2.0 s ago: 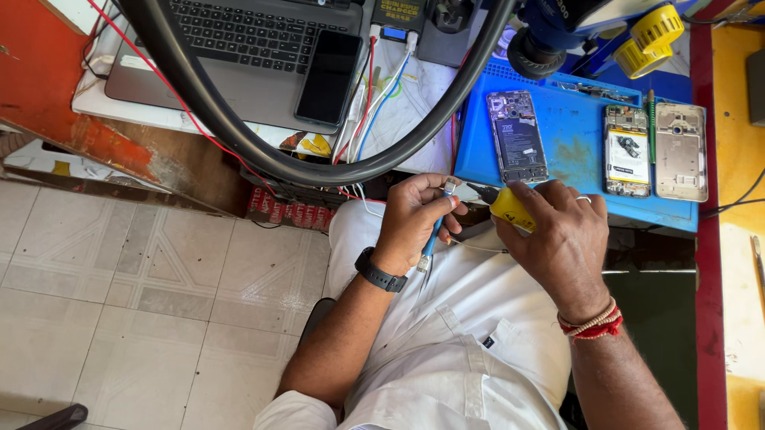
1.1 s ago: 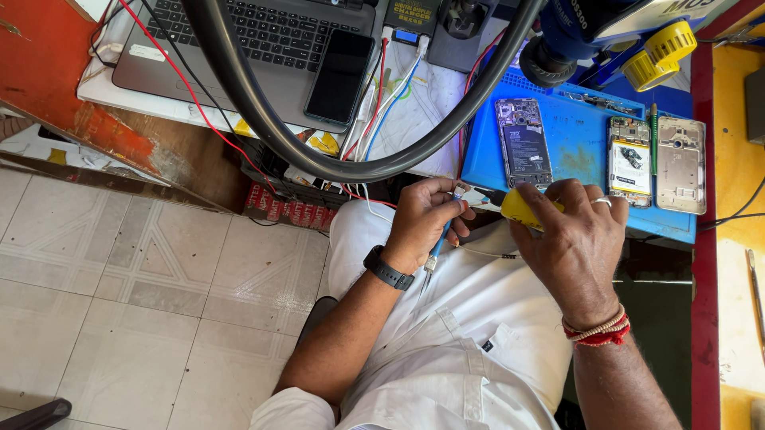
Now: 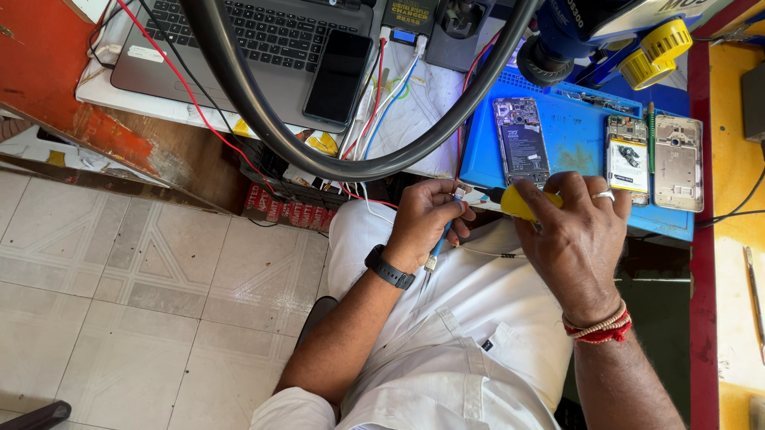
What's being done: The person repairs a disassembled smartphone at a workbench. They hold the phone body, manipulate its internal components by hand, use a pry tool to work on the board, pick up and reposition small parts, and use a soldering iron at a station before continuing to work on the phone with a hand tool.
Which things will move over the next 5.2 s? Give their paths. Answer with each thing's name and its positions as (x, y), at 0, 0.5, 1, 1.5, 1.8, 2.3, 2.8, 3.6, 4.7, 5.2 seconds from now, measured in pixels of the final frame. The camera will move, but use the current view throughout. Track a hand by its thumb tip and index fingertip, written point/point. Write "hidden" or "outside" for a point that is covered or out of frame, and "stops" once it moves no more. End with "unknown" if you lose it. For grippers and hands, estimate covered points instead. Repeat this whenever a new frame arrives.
yellow squeeze bottle with needle tip: (521, 203) (522, 202) (524, 204) (526, 205) (500, 173) (425, 105) (416, 102) stops
blue double-ended brush tool: (441, 238) (441, 238) (441, 237) (440, 237) (425, 229) (392, 253) (394, 257) (581, 307) (547, 221) (551, 208)
left hand: (461, 204)/(469, 191) (462, 204)/(469, 191) (462, 203)/(467, 189) (462, 202)/(466, 189) (439, 198)/(447, 186) (405, 222)/(408, 206) (400, 223)/(400, 205) (522, 290)/(522, 289) (500, 193)/(521, 171) (505, 178)/(522, 159)
right hand: (519, 216)/(517, 181) (521, 215)/(517, 181) (523, 216)/(518, 183) (525, 216)/(523, 183) (473, 179)/(504, 151) (401, 102)/(432, 86) (432, 206)/(442, 181) (552, 300)/(551, 291) (538, 197)/(549, 205) (529, 187)/(549, 196)

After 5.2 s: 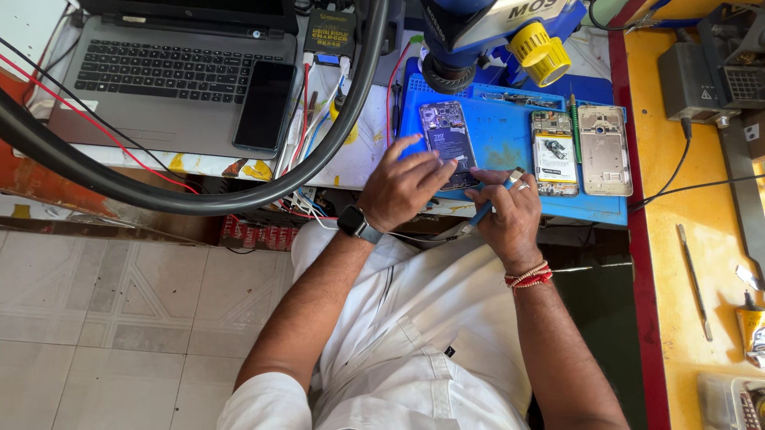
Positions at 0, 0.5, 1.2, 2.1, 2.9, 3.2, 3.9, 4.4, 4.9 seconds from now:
blue double-ended brush tool: (488, 208) (480, 215) (480, 223) (509, 245) (535, 283) (537, 273) (555, 271) (580, 274) (561, 276)
opened smartphone with black battery: (449, 146) (449, 145) (450, 160) (470, 179) (473, 216) (472, 212) (467, 201) stops
left hand: (444, 183)/(455, 164) (444, 200)/(457, 171) (424, 198)/(431, 170) (454, 179)/(472, 175) (478, 239)/(491, 237) (472, 228)/(486, 227) (453, 201)/(474, 201) (469, 217)/(484, 214) (471, 212)/(485, 210)
right hand: (466, 189)/(483, 196) (454, 199)/(474, 204) (460, 208)/(478, 212) (491, 209)/(505, 240) (506, 235)/(523, 276) (501, 240)/(528, 258) (512, 246)/(528, 237) (530, 236)/(540, 230) (515, 240)/(532, 237)

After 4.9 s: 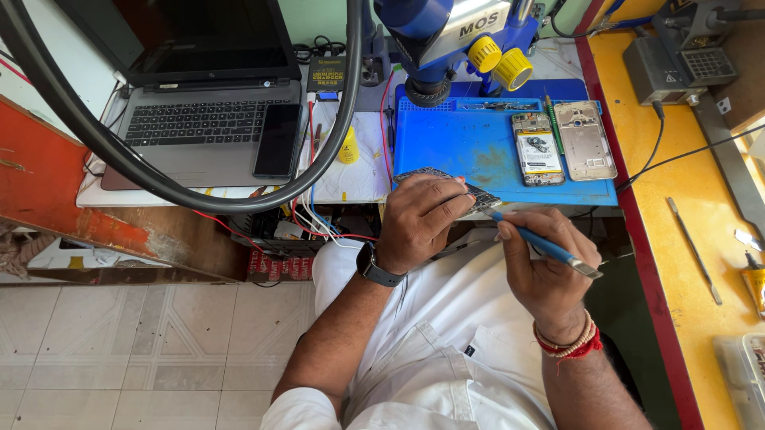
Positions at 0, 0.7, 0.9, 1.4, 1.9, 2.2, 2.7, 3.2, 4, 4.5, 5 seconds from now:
blue double-ended brush tool: (544, 245) (542, 243) (544, 246) (534, 256) (558, 244) (544, 250) (548, 253) (552, 252) (570, 262) (552, 250) (516, 238)
opened smartphone with black battery: (451, 192) (448, 196) (448, 198) (449, 199) (449, 202) (449, 203) (453, 203) (454, 207) (436, 201) (439, 202) (445, 204)
left hand: (460, 202)/(470, 197) (457, 209)/(469, 201) (458, 208)/(469, 202) (458, 212)/(469, 202) (462, 216)/(473, 207) (460, 214)/(473, 205) (462, 216)/(475, 206) (464, 213)/(476, 207) (427, 200)/(443, 198) (438, 199)/(444, 196) (434, 203)/(452, 199)
right hand: (499, 219)/(513, 214) (500, 223)/(510, 218) (498, 224)/(510, 218) (497, 225)/(508, 220) (505, 226)/(514, 217) (505, 226)/(513, 219) (508, 226)/(516, 221) (508, 227)/(516, 221) (539, 240)/(547, 247) (518, 230)/(524, 233) (474, 224)/(494, 214)

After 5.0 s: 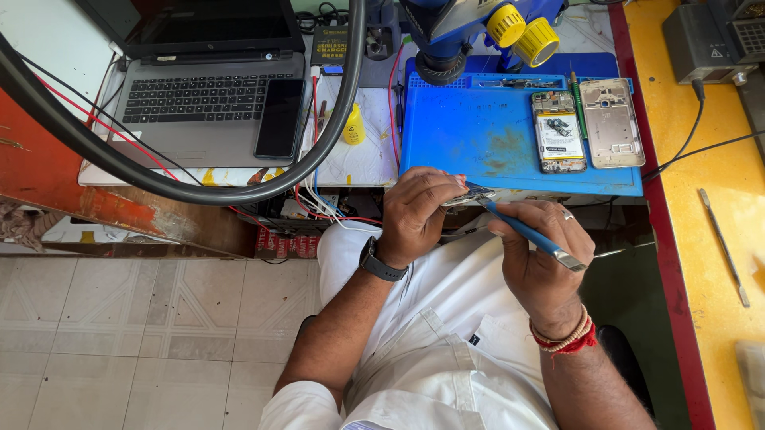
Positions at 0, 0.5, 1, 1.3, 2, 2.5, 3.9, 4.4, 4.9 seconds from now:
blue double-ended brush tool: (530, 233) (521, 242) (535, 240) (527, 246) (518, 253) (530, 244) (566, 216) (561, 237) (562, 231)
left hand: (443, 191)/(462, 188) (451, 197)/(465, 192) (456, 199)/(468, 195) (455, 201)/(470, 194) (461, 204)/(475, 193) (466, 204)/(479, 190) (454, 190)/(470, 185) (459, 194)/(476, 189) (466, 200)/(477, 196)
right hand: (485, 216)/(507, 207) (478, 219)/(499, 213) (488, 215)/(506, 213) (490, 215)/(508, 215) (492, 215)/(507, 217) (497, 210)/(508, 211) (520, 200)/(535, 201) (519, 202)/(537, 217) (518, 200)/(529, 217)

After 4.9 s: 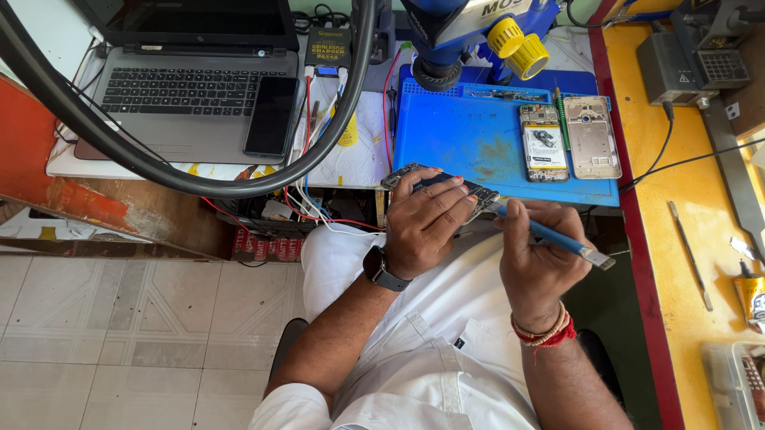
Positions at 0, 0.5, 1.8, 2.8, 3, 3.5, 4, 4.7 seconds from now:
blue double-ended brush tool: (551, 235) (532, 260) (542, 243) (581, 185) (562, 149) (601, 225) (516, 290) (504, 289)
opened smartphone with black battery: (442, 189) (454, 195) (455, 193) (438, 235) (418, 238) (390, 220) (419, 210) (417, 208)
left hand: (459, 204)/(470, 200) (460, 202)/(474, 196) (461, 202)/(477, 197) (438, 248)/(442, 252) (426, 254)/(425, 258) (399, 236)/(394, 240) (414, 212)/(427, 211) (413, 210)/(423, 210)
right hand: (510, 205)/(520, 221) (504, 210)/(520, 227) (507, 206)/(522, 222) (572, 177)/(565, 171) (564, 155)/(554, 141) (583, 199)/(587, 170) (468, 257)/(488, 243) (480, 261)/(488, 250)

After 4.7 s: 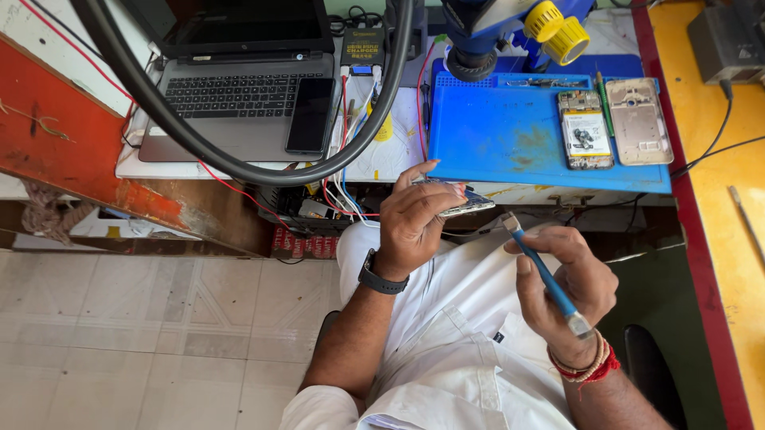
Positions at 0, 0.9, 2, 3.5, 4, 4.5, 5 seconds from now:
blue double-ended brush tool: (546, 275) (540, 263) (561, 273) (555, 267) (539, 274) (554, 261) (583, 262)
opened smartphone with black battery: (454, 197) (458, 202) (465, 208) (463, 207) (465, 209) (461, 208) (441, 196)
left hand: (450, 199)/(460, 199) (452, 208)/(469, 213) (463, 215)/(478, 216) (459, 216)/(478, 212) (455, 216)/(476, 211) (453, 216)/(475, 209) (440, 195)/(446, 193)
right hand: (520, 248)/(529, 235) (496, 234)/(515, 230) (513, 236)/(530, 236) (512, 234)/(525, 228) (503, 230)/(519, 231) (512, 228)/(526, 228) (546, 233)/(557, 226)

